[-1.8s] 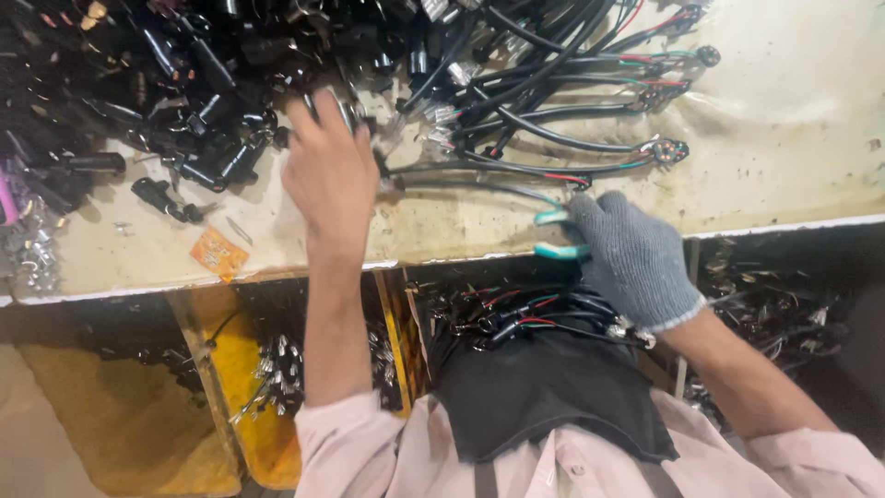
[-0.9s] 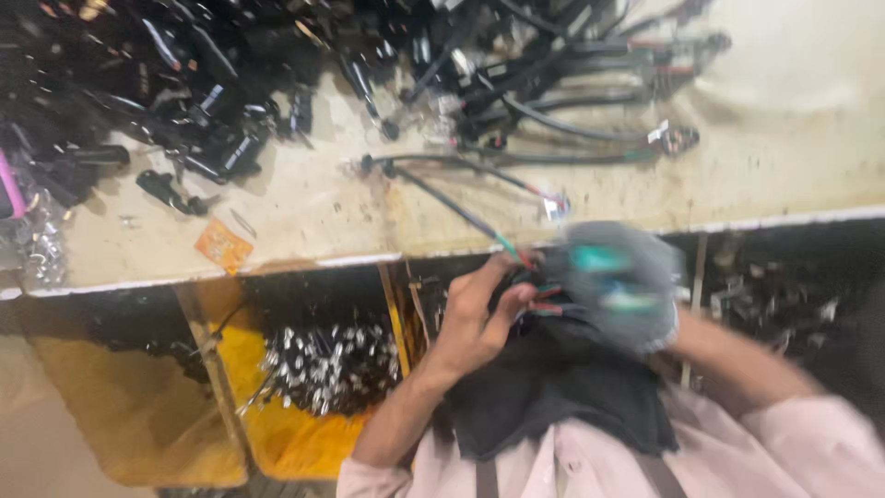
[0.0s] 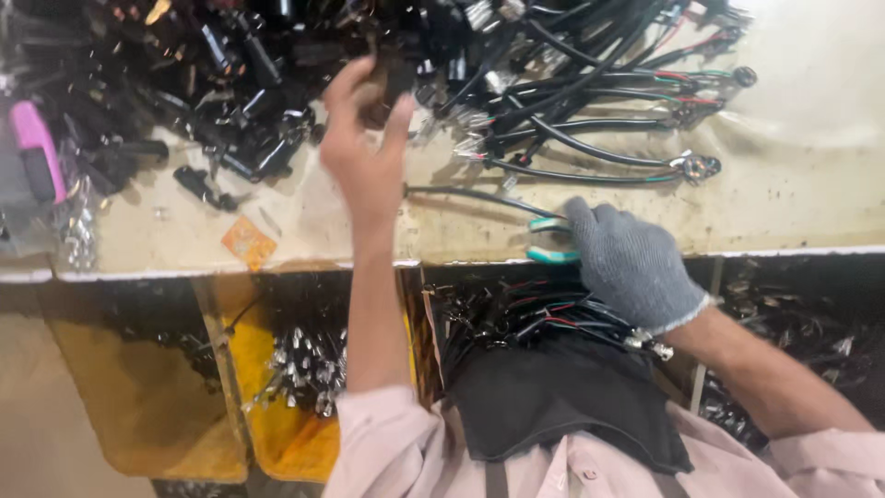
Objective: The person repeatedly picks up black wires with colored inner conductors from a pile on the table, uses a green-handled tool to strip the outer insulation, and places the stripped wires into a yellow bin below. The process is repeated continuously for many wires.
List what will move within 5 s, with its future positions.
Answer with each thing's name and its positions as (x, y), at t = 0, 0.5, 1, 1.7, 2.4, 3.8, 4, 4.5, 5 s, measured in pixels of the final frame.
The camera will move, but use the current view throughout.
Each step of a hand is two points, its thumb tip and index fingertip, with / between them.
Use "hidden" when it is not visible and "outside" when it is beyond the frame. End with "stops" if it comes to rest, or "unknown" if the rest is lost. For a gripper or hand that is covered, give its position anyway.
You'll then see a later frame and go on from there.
green-handled pliers: (556, 241) (578, 368) (808, 354) (632, 199) (613, 248) (577, 346) (605, 313) (707, 223) (648, 216)
black cable with colored wires: (484, 196) (552, 229) (547, 246) hidden hidden hidden hidden hidden hidden
black cable with colored wires: (588, 178) (588, 178) (588, 178) (566, 176) (518, 216) (478, 253) (481, 248) (512, 281) hidden
black switch housing: (387, 86) (543, 295) (564, 326) (539, 325) hidden hidden hidden hidden hidden
black switch housing: hidden hidden hidden (398, 40) (524, 271) (539, 298) (545, 297) (566, 339) hidden
left hand: (409, 100)/(374, 65) (558, 306)/(568, 281) (575, 334)/(582, 299) (392, 78)/(406, 27) (541, 280)/(539, 255) (557, 295)/(566, 275) (563, 299)/(564, 276) (582, 348)/(578, 290) (435, 45)/(407, 13)
right hand: (590, 241)/(576, 208) (589, 334)/(568, 319) (699, 347)/(703, 327) (641, 222)/(650, 199) (635, 251)/(612, 215) (574, 318)/(557, 297) (575, 317)/(571, 289) (664, 270)/(673, 261) (669, 232)/(670, 211)

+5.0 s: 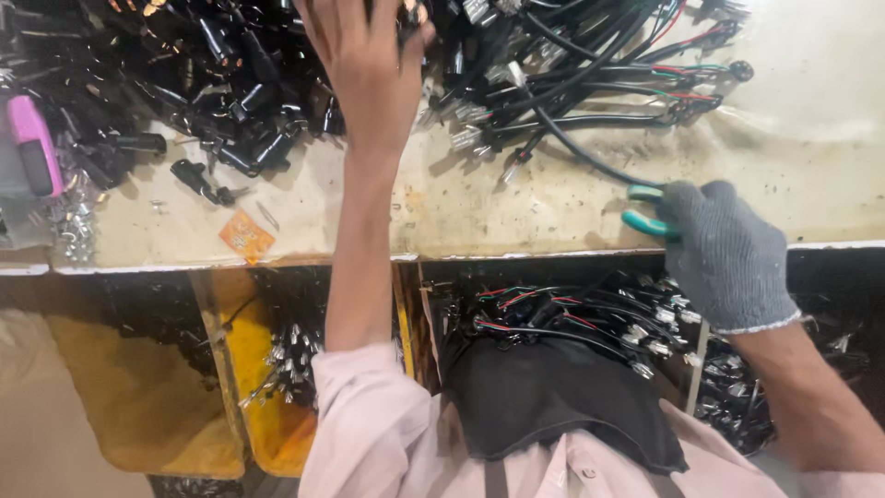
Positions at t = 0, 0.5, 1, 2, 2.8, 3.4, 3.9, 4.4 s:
green-handled pliers: (647, 210) (750, 196) (832, 310) (639, 217) (705, 279) (676, 111) (675, 163) (702, 152)
black cable with colored wires: (581, 155) (592, 155) (506, 214) (604, 342) hidden hidden hidden hidden
black cable with colored wires: (595, 122) (595, 122) (595, 122) (577, 156) (450, 266) (590, 292) hidden hidden
black cable with colored wires: hidden hidden hidden hidden hidden (582, 90) (582, 133) (605, 107)
black switch housing: (404, 25) (554, 284) (556, 296) hidden hidden hidden hidden hidden
black switch housing: hidden hidden hidden outside (544, 276) (520, 317) hidden hidden
black switch housing: hidden hidden hidden hidden hidden hidden (356, 33) (387, 79)
left hand: (431, 37)/(403, 4) (565, 288)/(574, 263) (560, 303)/(568, 279) (431, 48)/(427, 14) (564, 282)/(570, 259) (502, 283)/(513, 251) (381, 91)/(388, 54) (385, 112)/(402, 93)
right hand: (668, 227)/(669, 205) (672, 224)/(678, 216) (638, 305)/(637, 311) (653, 211)/(654, 198) (623, 276)/(630, 258) (672, 125)/(691, 107) (683, 178)/(692, 148) (683, 161)/(699, 161)

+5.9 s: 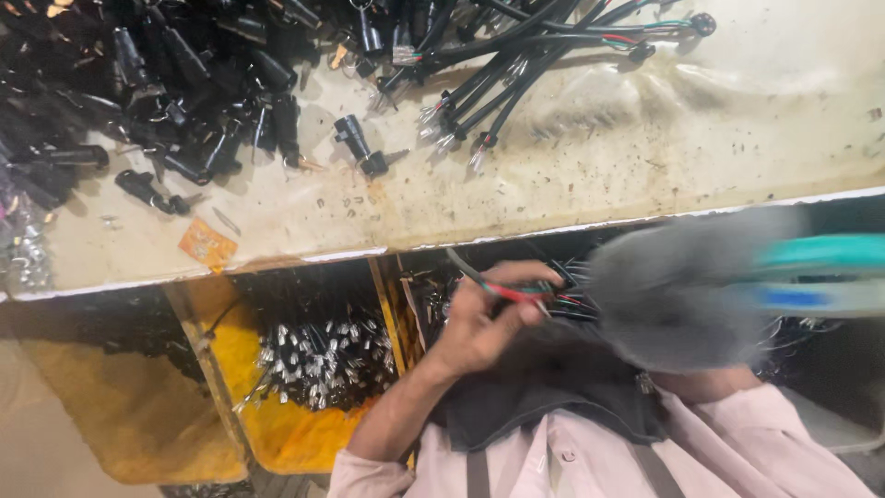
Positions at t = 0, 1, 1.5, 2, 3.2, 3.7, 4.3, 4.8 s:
green-handled pliers: (809, 274) (570, 169) (589, 135) (586, 216) (619, 187) (635, 360) (564, 358) (617, 283)
black cable with colored wires: hidden (497, 125) (497, 116) (470, 166) hidden hidden hidden hidden
black cable with colored wires: hidden hidden hidden hidden (587, 80) (563, 163) (528, 174) (542, 161)
black switch housing: (357, 142) (460, 214) (494, 243) (523, 261) hidden hidden hidden hidden
black switch housing: hidden hidden hidden hidden (347, 67) (540, 272) (523, 283) (535, 273)
left hand: (531, 312)/(540, 282) (449, 232)/(452, 194) (512, 251)/(521, 222) (532, 266)/(527, 236) (379, 94)/(353, 62) (542, 272)/(562, 249) (540, 279)/(549, 255) (547, 267)/(544, 251)
right hand: (600, 308)/(608, 297) (577, 181)/(599, 149) (608, 144)/(617, 117) (550, 249)/(555, 238) (625, 180)/(645, 163) (592, 297)/(587, 286) (568, 305)/(558, 292) (564, 283)/(560, 274)

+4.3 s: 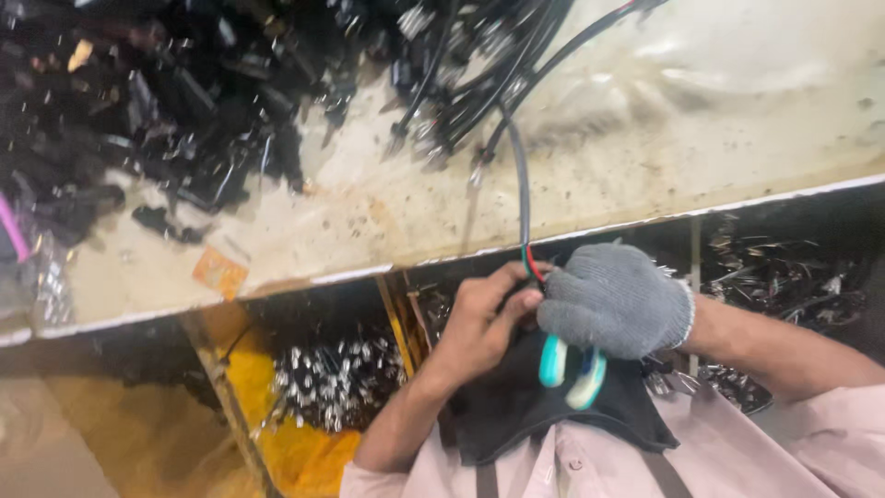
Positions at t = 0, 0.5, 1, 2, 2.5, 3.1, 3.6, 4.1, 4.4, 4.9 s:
green-handled pliers: (571, 367) (619, 288) (605, 297) (609, 251) (661, 306) (680, 288) (543, 153) (534, 11) (519, 182) (478, 96)
black cable with colored wires: (523, 187) (536, 174) (545, 170) (564, 152) (563, 160) (536, 178) (585, 257) hidden hidden hidden
bunch of black cables: hidden hidden hidden hidden hidden hidden (513, 47) (474, 28) (548, 89) (530, 112)
black switch housing: (526, 293) (537, 283) (533, 277) (491, 273) (520, 292) (527, 287) (622, 361) hidden hidden hidden
left hand: (541, 289)/(549, 265) (547, 277)/(544, 261) (553, 281)/(551, 263) (496, 282)/(507, 253) (530, 294)/(544, 273) (542, 293)/(546, 272) (584, 376)/(595, 307) (456, 293)/(457, 275) (302, 160)/(268, 137) (292, 158)/(260, 158)
right hand: (572, 313)/(561, 301) (566, 291)/(561, 282) (583, 286)/(579, 266) (602, 239)/(613, 229) (577, 281)/(581, 271) (614, 278)/(618, 285) (534, 148)/(549, 149) (527, 46)/(516, 3) (546, 160)/(531, 126) (481, 66)/(486, 71)

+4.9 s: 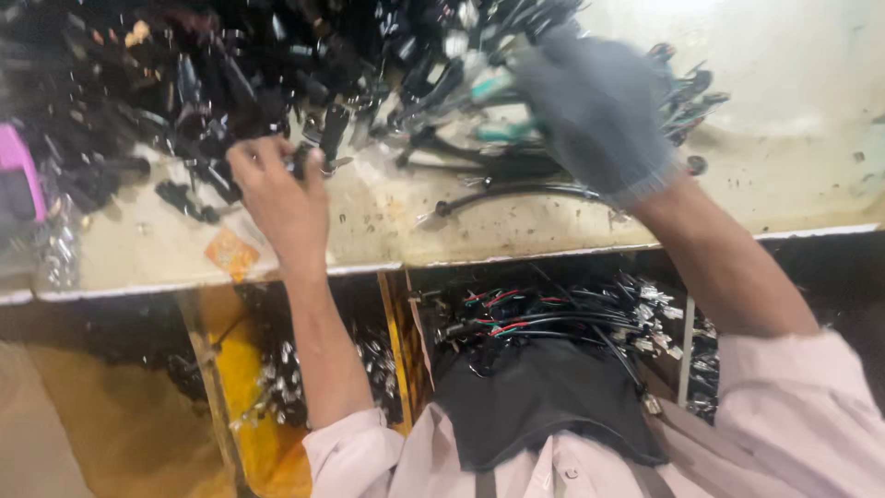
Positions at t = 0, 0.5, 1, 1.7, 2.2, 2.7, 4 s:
green-handled pliers: (503, 111) (531, 115) (536, 260) (771, 319) (566, 182) (586, 172) (748, 296)
bunch of black cables: (553, 125) (596, 107) stops
black cable with colored wires: hidden (524, 47) (488, 178) (477, 227) (596, 364) (596, 364) hidden
black cable with colored wires: hidden hidden (502, 174) (502, 174) (487, 173) (512, 159) (466, 276)
black switch housing: (297, 162) (284, 190) (498, 288) (528, 316) hidden hidden hidden
black switch housing: (333, 131) (333, 131) (333, 131) (333, 131) (333, 131) (406, 246) (543, 315)
left hand: (316, 154)/(286, 150) (311, 193)/(276, 180) (505, 294)/(515, 269) (541, 313)/(542, 287) (465, 278)/(467, 246) (429, 248)/(392, 237) (550, 312)/(552, 284)
right hand: (508, 84)/(513, 89) (540, 99)/(555, 84) (570, 260)/(563, 238) (654, 328)/(642, 299) (578, 202)/(596, 172) (577, 187)/(601, 166) (615, 299)/(626, 299)

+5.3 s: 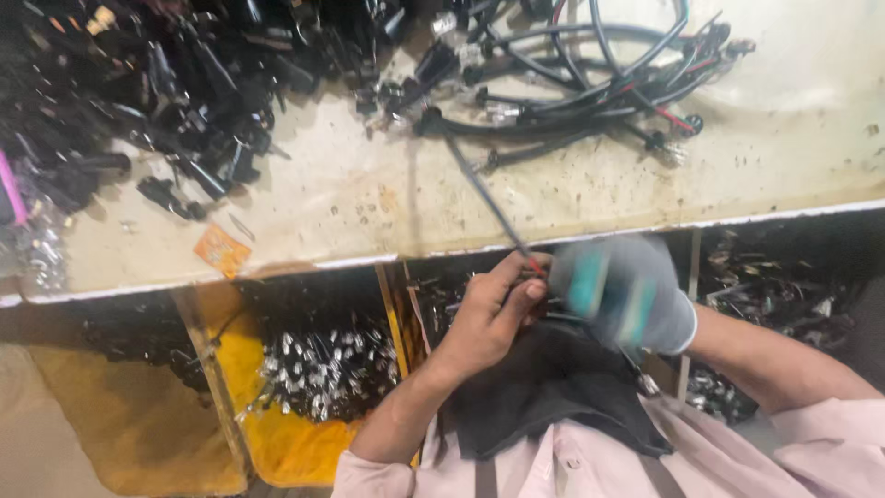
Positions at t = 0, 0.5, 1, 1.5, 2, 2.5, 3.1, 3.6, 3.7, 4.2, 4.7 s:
green-handled pliers: (608, 297) (704, 173) (589, 218) (603, 196) (611, 293) (690, 177) (520, 200) (564, 223) (600, 204) (831, 274) (617, 137)
black cable with colored wires: (495, 208) (536, 192) hidden hidden hidden hidden hidden hidden hidden hidden hidden
black cable with colored wires: hidden hidden (530, 173) (509, 138) (495, 192) (541, 208) hidden hidden hidden hidden hidden
black cable with colored wires: hidden hidden hidden hidden hidden hidden (484, 143) (475, 182) (507, 187) (487, 211) (591, 287)
black switch housing: (526, 284) (552, 305) hidden hidden hidden hidden hidden hidden hidden hidden hidden
black switch housing: hidden hidden hidden (429, 71) (533, 285) (545, 321) hidden hidden hidden hidden hidden
black switch housing: hidden hidden hidden hidden hidden hidden hidden (489, 213) (509, 257) (535, 289) (514, 305)
left hand: (541, 282)/(553, 264) (569, 314)/(568, 260) (450, 91)/(436, 53) (437, 84)/(415, 47) (553, 289)/(553, 251) (564, 342)/(563, 279) (429, 54)/(442, 3) (503, 230)/(496, 189) (519, 266)/(527, 234) (553, 296)/(555, 266) (513, 305)/(520, 258)
right hand: (570, 310)/(563, 295) (634, 198)/(641, 197) (594, 193)/(606, 178) (619, 194)/(618, 161) (577, 307)/(561, 283) (656, 229)/(641, 220) (557, 188)/(534, 151) (598, 230)/(585, 193) (602, 215)/(591, 178) (610, 274)/(629, 267) (614, 153)/(621, 114)

